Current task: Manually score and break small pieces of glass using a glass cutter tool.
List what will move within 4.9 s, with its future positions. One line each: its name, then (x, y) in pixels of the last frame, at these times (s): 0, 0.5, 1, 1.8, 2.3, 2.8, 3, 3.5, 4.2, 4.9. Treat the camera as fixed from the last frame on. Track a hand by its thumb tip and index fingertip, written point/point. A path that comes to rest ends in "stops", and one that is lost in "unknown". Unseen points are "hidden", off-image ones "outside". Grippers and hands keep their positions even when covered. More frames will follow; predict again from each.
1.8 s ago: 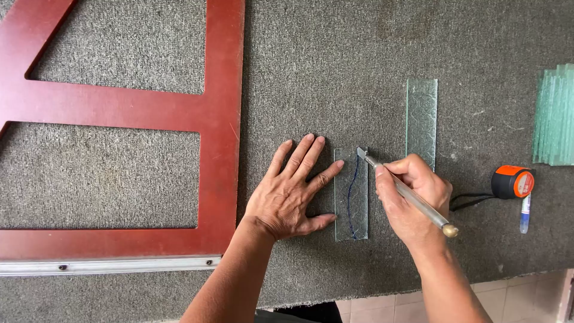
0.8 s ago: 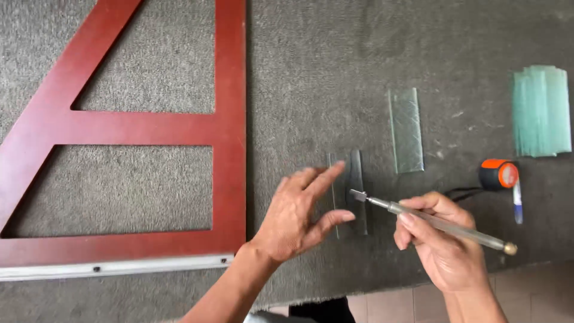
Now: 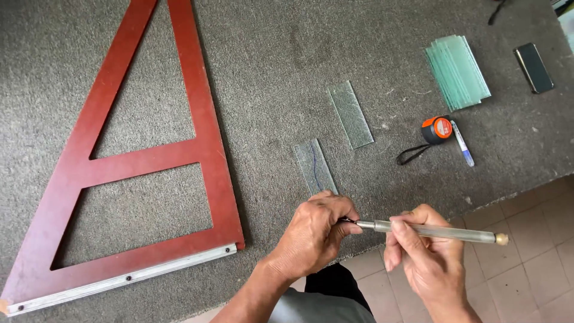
glass cutter with brass cap: (425, 231) (407, 216) (352, 167) (347, 160) (345, 159) (344, 162) (343, 161) (341, 167) (338, 184) (345, 197)
left hand: (361, 231)/(354, 226) (310, 198)/(297, 167) (302, 219)/(302, 170) (305, 219)/(303, 168) (304, 215)/(303, 166) (304, 213)/(302, 166) (303, 212)/(301, 165) stops
right hand: (399, 228)/(396, 228) (382, 211)/(374, 202) (330, 159)/(332, 155) (326, 150)/(330, 151) (325, 148)/(330, 152) (327, 150)/(329, 155) (326, 150)/(328, 155) (326, 156)/(327, 162) (323, 171)/(324, 176) (328, 184)/(330, 190)

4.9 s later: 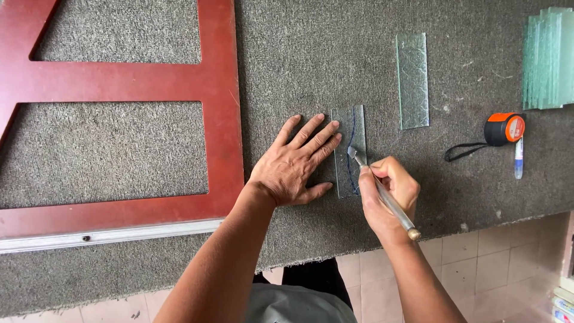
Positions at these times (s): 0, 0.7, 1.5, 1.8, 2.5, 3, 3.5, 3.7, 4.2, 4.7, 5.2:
glass cutter with brass cap: (383, 192) (391, 210) (404, 221) (427, 203) (384, 211) (442, 242) (527, 263) (522, 261) (497, 254) (446, 112) (406, 115)
glass piece with wavy blue line: (350, 152) (350, 152) (350, 152) (350, 152) (353, 167) (443, 195) (560, 209) (557, 200) (551, 171) (325, 146) (328, 147)
glass offcut with bulging edge: hidden hidden hidden hidden hidden hidden hidden hidden (456, 163) (432, 76) (441, 87)
left hand: (324, 186)/(338, 133) (324, 182)/(338, 131) (338, 168)/(328, 116) (309, 207)/(304, 198) (332, 198)/(333, 201) (404, 233)/(395, 257) (501, 257)/(481, 290) (503, 255)/(487, 289) (497, 237)/(497, 274) (319, 180)/(326, 197) (312, 184)/(297, 186)
right hand: (366, 171)/(367, 178) (370, 189)/(374, 200) (381, 207)/(393, 212) (407, 198)/(397, 197) (359, 194)/(365, 205) (415, 237)/(417, 257) (498, 254)/(498, 278) (495, 252)/(486, 273) (470, 249)/(456, 266) (426, 110)/(429, 130) (381, 120)/(412, 104)

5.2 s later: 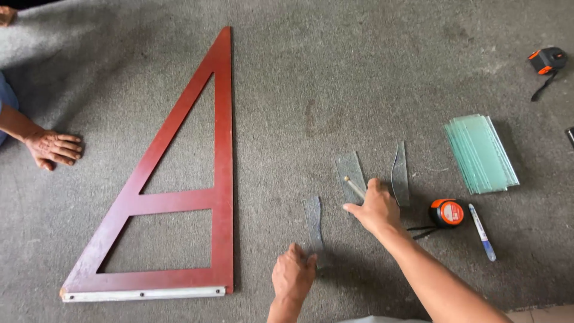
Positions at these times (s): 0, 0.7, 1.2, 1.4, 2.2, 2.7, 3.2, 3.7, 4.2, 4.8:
glass cutter with brass cap: (368, 199) (363, 245) (354, 243) (356, 240) (356, 240) (357, 241) (357, 241) (356, 242) (377, 245) (384, 259)
clear textured glass piece: (352, 181) (330, 227) (325, 231) (325, 231) (325, 231) (326, 232) (326, 231) (325, 232) (324, 227) (324, 227)
left hand: (312, 259)/(301, 261) (309, 234)/(309, 235) (316, 231)/(311, 233) (317, 229)/(312, 234) (315, 229)/(312, 234) (317, 229)/(314, 233) (317, 230)/(314, 233) (316, 230)/(313, 235) (304, 222)/(292, 206) (309, 244)/(303, 203)
right hand: (349, 205)/(370, 191) (344, 241)/(344, 247) (339, 246)/(346, 245) (340, 244)/(343, 244) (339, 244)/(342, 247) (339, 244)/(343, 245) (341, 246)/(344, 247) (339, 246)/(343, 248) (358, 235)/(359, 255) (366, 240)/(367, 253)

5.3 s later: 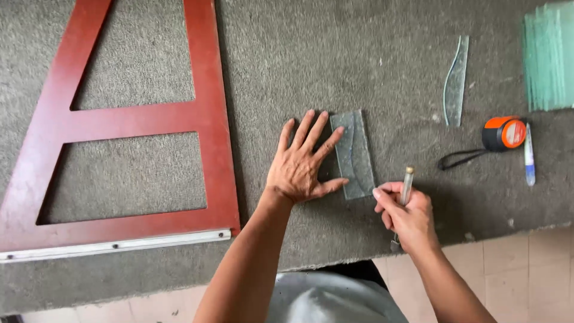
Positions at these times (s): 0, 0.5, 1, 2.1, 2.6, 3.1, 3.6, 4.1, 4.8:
glass cutter with brass cap: (403, 205) (397, 209) (394, 206) (434, 138) (403, 125) (396, 121) (396, 123) (395, 122) (389, 126)
glass piece with wavy blue line: (345, 155) (341, 155) (339, 149) (334, 135) stops
clear textured glass piece: (356, 154) (356, 157) (354, 154) (342, 133) stops
left hand: (342, 183)/(341, 128) (340, 186)/(339, 127) (343, 178)/(335, 121) (343, 168)/(336, 119) stops
right hand: (377, 192)/(378, 193) (371, 194)/(376, 195) (371, 193)/(373, 191) (399, 131)/(403, 118) (371, 113)/(376, 107) (366, 112)/(371, 112) (367, 111)/(371, 115) (365, 109)/(372, 113) (364, 105)/(369, 115)

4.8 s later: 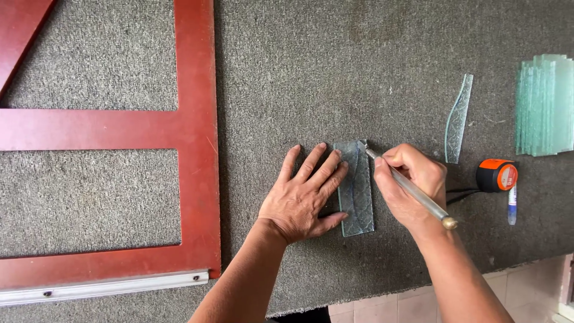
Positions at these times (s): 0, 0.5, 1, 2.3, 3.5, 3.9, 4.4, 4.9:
glass cutter with brass cap: (408, 186) (407, 187) (404, 196) (392, 232) (417, 253) (433, 262) (438, 231) (382, 201)
left hand: (341, 216)/(342, 166) (343, 216)/(345, 164) (342, 215)/(344, 163) (343, 213)/(341, 161) (349, 211)/(349, 158) (353, 207)/(352, 154) (351, 204)/(346, 150) (351, 265)/(343, 255)
right hand: (381, 158)/(385, 171) (382, 160)/(384, 174) (383, 169)/(382, 183) (368, 204)/(372, 215) (388, 231)/(403, 242) (400, 243)/(416, 251) (423, 227)/(409, 217) (361, 218)/(369, 219)

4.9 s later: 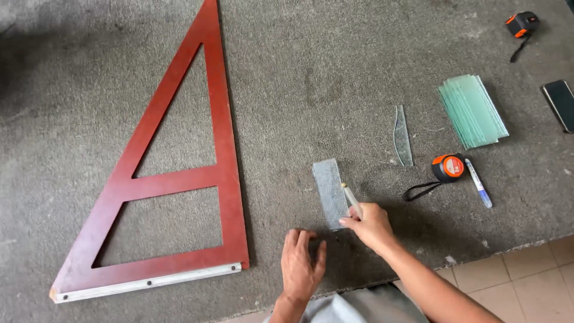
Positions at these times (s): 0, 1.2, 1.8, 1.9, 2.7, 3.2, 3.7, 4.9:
glass cutter with brass cap: (357, 208) (431, 201) (407, 173) (409, 160) (393, 141) (388, 125) (424, 98) (388, 170)
glass piece with wavy blue line: (323, 194) (323, 194) (323, 194) (323, 194) (323, 194) (323, 194) (322, 184) (333, 173)
clear textured glass piece: (333, 194) (407, 161) (351, 143) (334, 140) (291, 114) (283, 117) stops
glass offcut with bulging edge: hidden hidden (393, 132) (392, 123) (383, 121) (386, 107) (383, 91) (383, 91)
rectangular glass strip: hidden hidden hidden hidden hidden hidden (459, 82) (360, 165)
left hand: (323, 246)/(315, 238) (408, 190)/(417, 214) (365, 175)/(372, 189) (347, 167)/(355, 179) (298, 134)/(300, 153) (301, 164)/(289, 168) (323, 198)/(311, 198) (321, 205)/(316, 195)
right hand: (344, 223)/(351, 224) (417, 201)/(423, 218) (389, 165)/(395, 176) (391, 154)/(397, 167) (377, 143)/(392, 140) (384, 131)/(397, 132) (413, 102)/(423, 92) (373, 167)/(372, 166)

